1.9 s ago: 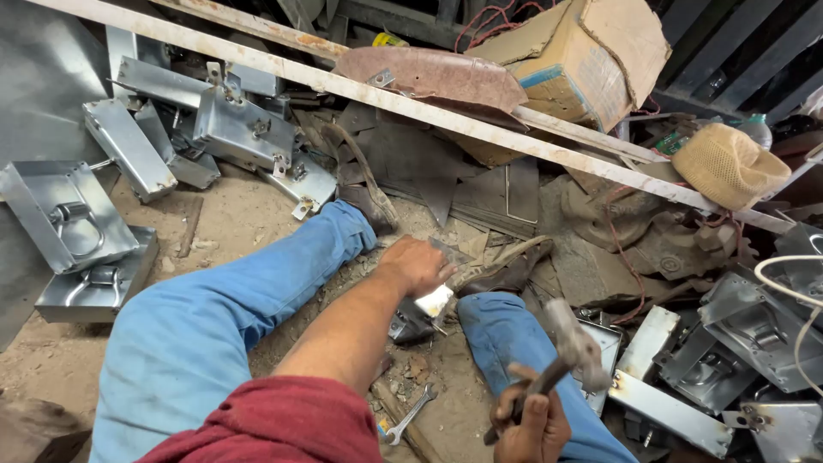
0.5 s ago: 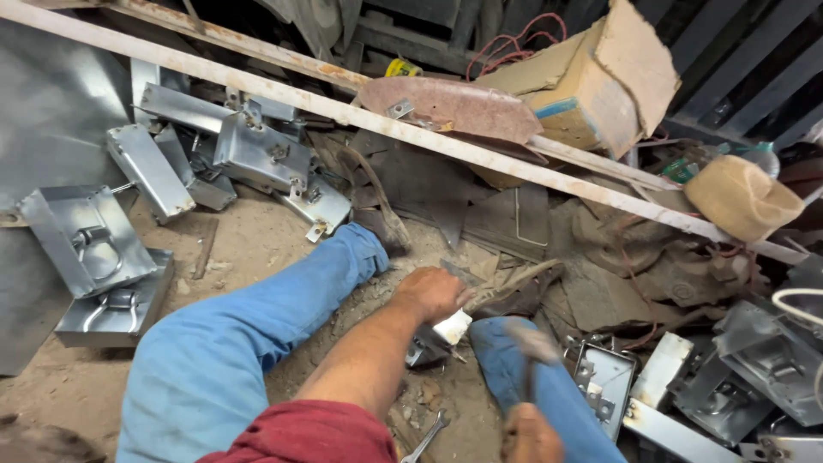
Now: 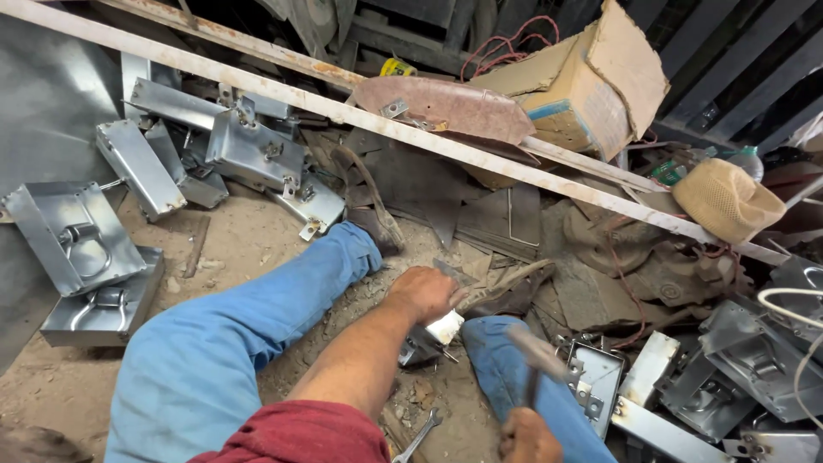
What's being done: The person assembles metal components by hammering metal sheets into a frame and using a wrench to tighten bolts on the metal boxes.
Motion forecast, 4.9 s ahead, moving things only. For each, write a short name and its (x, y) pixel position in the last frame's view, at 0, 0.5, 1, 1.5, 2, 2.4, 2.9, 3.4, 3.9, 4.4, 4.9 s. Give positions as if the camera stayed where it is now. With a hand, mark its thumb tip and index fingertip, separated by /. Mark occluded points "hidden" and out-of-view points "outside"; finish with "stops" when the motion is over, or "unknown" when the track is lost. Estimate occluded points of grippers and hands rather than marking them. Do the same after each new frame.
ball-peen hammer: (532, 382) (532, 372) (545, 370) (547, 362) (495, 356) (492, 357) (489, 358) (494, 359) (508, 354) (505, 352) (486, 367)
galvanized metal box: (431, 332) (426, 330) (427, 331) (427, 333) (426, 336) (427, 338) (426, 339) (426, 341) (424, 343) (411, 282) (405, 303)
left hand: (466, 294)/(445, 298) (464, 291)/(441, 298) (456, 294)/(433, 308) (455, 297)/(435, 308) (454, 299)/(429, 317) (456, 300)/(430, 318) (454, 303)/(432, 317) (459, 306)/(436, 313) (454, 323)/(427, 327) (417, 309)/(416, 308) (388, 345)/(396, 338)
right hand: (531, 417)/(512, 418) (530, 405)/(510, 410) (538, 397)/(514, 403) (540, 393)/(516, 399) (495, 382)/(484, 409) (493, 382)/(482, 410) (486, 381)/(480, 408) (491, 383)/(481, 407) (504, 379)/(494, 402) (502, 375)/(490, 399) (489, 392)/(475, 419)

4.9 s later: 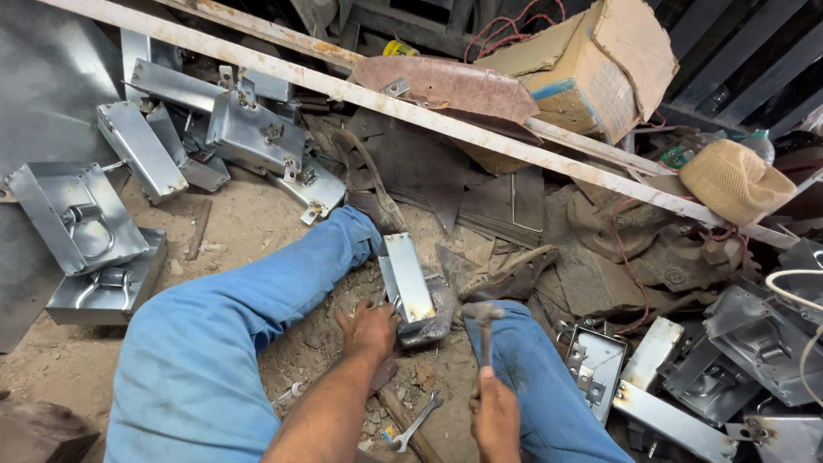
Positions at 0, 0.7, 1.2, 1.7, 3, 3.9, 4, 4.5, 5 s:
ball-peen hammer: (486, 347) (449, 352) (442, 348) (435, 348) (437, 349) (432, 348) (445, 348) (443, 347) (426, 351)
left hand: (389, 325)/(397, 318) (394, 314)/(391, 311) (394, 318)/(392, 310) (388, 321)/(391, 315) (397, 292)/(387, 300) (399, 291)/(386, 297) stops
right hand: (489, 371)/(475, 397) (458, 372)/(456, 386) (447, 367)/(454, 384) (439, 369)/(447, 386) (444, 365)/(442, 379) (440, 366)/(440, 383) (452, 366)/(453, 384) (452, 365)/(453, 385) (436, 371)/(442, 385)

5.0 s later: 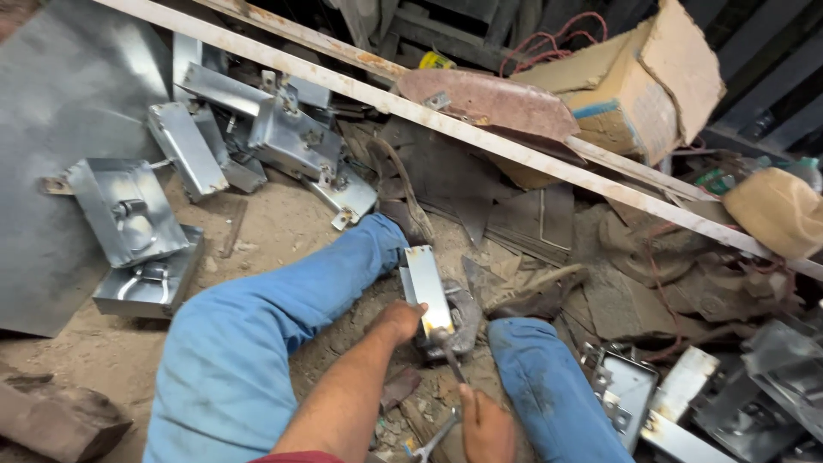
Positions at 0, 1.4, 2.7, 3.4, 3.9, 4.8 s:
ball-peen hammer: (454, 365) (468, 364) (466, 366) (489, 370) (474, 364) (456, 368)
right hand: (464, 386)/(469, 402) (471, 386)/(469, 414) (475, 386)/(477, 402) (491, 394)/(487, 393) (480, 387)/(474, 401) (462, 391)/(464, 403)

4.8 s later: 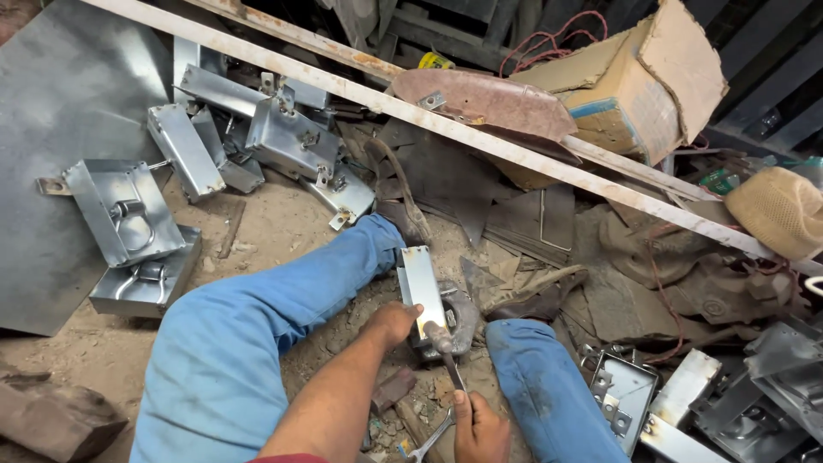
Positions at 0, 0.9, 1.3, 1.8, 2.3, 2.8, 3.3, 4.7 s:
ball-peen hammer: (453, 370) (553, 366) (520, 368) (510, 376) (457, 382) (493, 396) (496, 392) (513, 387)
galvanized metal box: (420, 295) (416, 310) (425, 303) (422, 313) (415, 313) (420, 319) (419, 318) (413, 317)
left hand: (421, 306)/(413, 309) (459, 307)/(441, 300) (465, 299)/(440, 303) (460, 307)/(427, 324) (457, 315)/(427, 330) (459, 316)/(432, 325) (457, 308)/(435, 322) (452, 300)/(427, 325)
right hand: (459, 393)/(461, 405) (544, 384)/(523, 400) (519, 400)/(492, 415) (508, 406)/(485, 420) (464, 402)/(461, 427) (497, 421)/(487, 437) (496, 414)/(487, 435) (506, 404)/(495, 406)

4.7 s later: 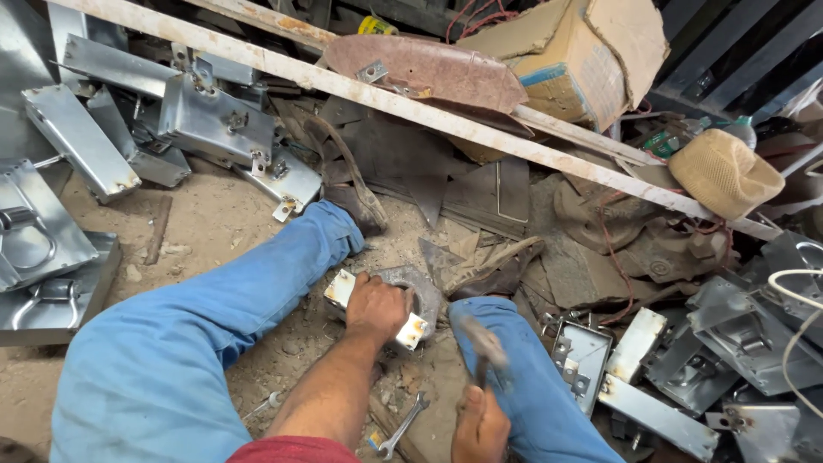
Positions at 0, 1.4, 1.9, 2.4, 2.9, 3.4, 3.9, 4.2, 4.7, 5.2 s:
ball-peen hammer: (482, 372) (464, 355) (485, 351) (468, 353) (509, 347) (476, 350) (463, 354) (468, 350) (463, 353) (447, 391)
galvanized metal box: (375, 311) (375, 313) (373, 312) (370, 312) (395, 359) (409, 400) (391, 403) (375, 404) (387, 395) (381, 379)
left hand: (415, 290)/(391, 318) (413, 293)/(394, 309) (413, 293)/(391, 311) (410, 292)/(389, 307) (386, 300)/(370, 327) (366, 330)/(358, 384) (348, 343)/(360, 359) (338, 340)/(372, 358) (346, 344)/(353, 355) (326, 340)/(368, 335)
right hand: (476, 390)/(465, 392) (466, 378)/(454, 389) (486, 378)/(465, 396) (465, 377)/(453, 400) (509, 369)/(489, 386) (479, 377)/(461, 398) (477, 377)/(455, 399) (468, 375)/(454, 391) (463, 382)/(470, 361) (452, 392)/(432, 391)

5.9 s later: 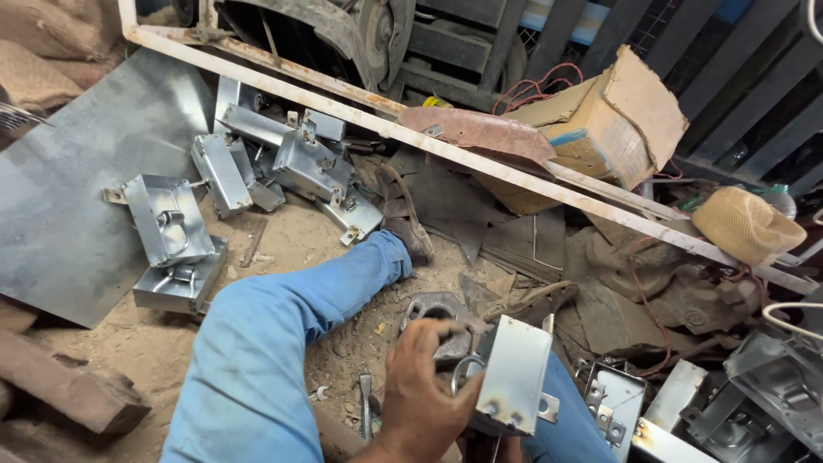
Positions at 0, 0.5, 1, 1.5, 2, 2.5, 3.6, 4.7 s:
ball-peen hammer: hidden hidden (508, 382) (501, 373) (493, 387) (519, 381) (477, 379) (498, 371)
galvanized metal box: (504, 376) (515, 433) (447, 289) (420, 326) (428, 330) (423, 330) (416, 326) (418, 325)
left hand: (483, 377)/(457, 334) (488, 383)/(526, 366) (451, 274)/(462, 260) (429, 321)/(441, 309) (427, 340)/(455, 311) (426, 334)/(445, 315) (423, 325)/(438, 309) (420, 329)/(436, 312)
right hand: (472, 391)/(460, 385) (468, 398)/(462, 382) (496, 395)/(517, 387) (495, 393)/(497, 382) (495, 408)/(489, 422) (513, 402)/(510, 405) (482, 401)/(483, 410) (494, 389)/(494, 394)

